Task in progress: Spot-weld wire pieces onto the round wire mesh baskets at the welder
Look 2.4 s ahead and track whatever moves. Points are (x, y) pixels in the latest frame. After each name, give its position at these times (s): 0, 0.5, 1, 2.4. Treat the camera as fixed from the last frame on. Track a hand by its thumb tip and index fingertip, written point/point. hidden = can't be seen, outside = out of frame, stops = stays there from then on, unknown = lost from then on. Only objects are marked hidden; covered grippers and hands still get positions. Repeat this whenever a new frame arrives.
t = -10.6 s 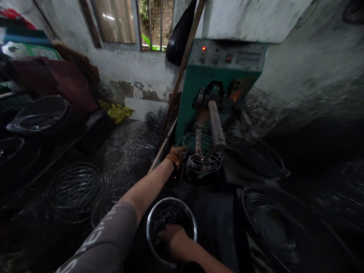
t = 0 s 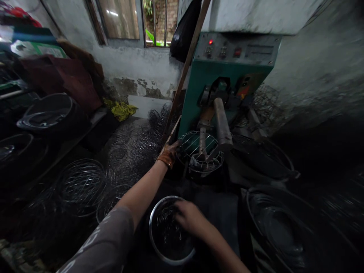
small bent wire piece: hidden hidden (180, 205) (202, 174)
right hand: (181, 215)/(176, 208) (172, 244)/(167, 238) (179, 212)/(177, 204) (200, 173)/(202, 176)

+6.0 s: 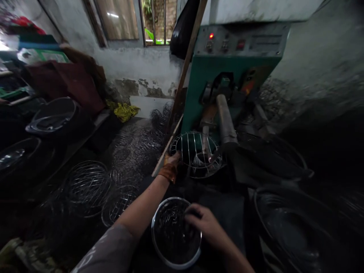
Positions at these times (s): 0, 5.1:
round wire mesh basket: (196, 154) (208, 173)
left hand: (182, 150)/(175, 149) (189, 181)/(179, 159)
right hand: (183, 217)/(185, 217) (210, 169)/(211, 174)

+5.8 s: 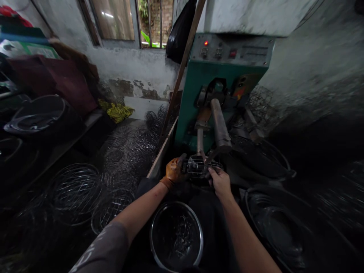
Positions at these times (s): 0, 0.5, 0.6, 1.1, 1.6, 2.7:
round wire mesh basket: (202, 168) (202, 168) (203, 167) (203, 168) (202, 168) (199, 175)
left hand: (189, 173)/(185, 155) (190, 174)/(188, 155) (190, 175)/(190, 155) (192, 174)/(192, 156) (187, 173)/(188, 159) (187, 184)/(185, 163)
right hand: (208, 166)/(209, 171) (209, 167)/(210, 172) (211, 167)/(213, 172) (213, 167)/(215, 173) (214, 168)/(215, 175) (214, 180)/(217, 182)

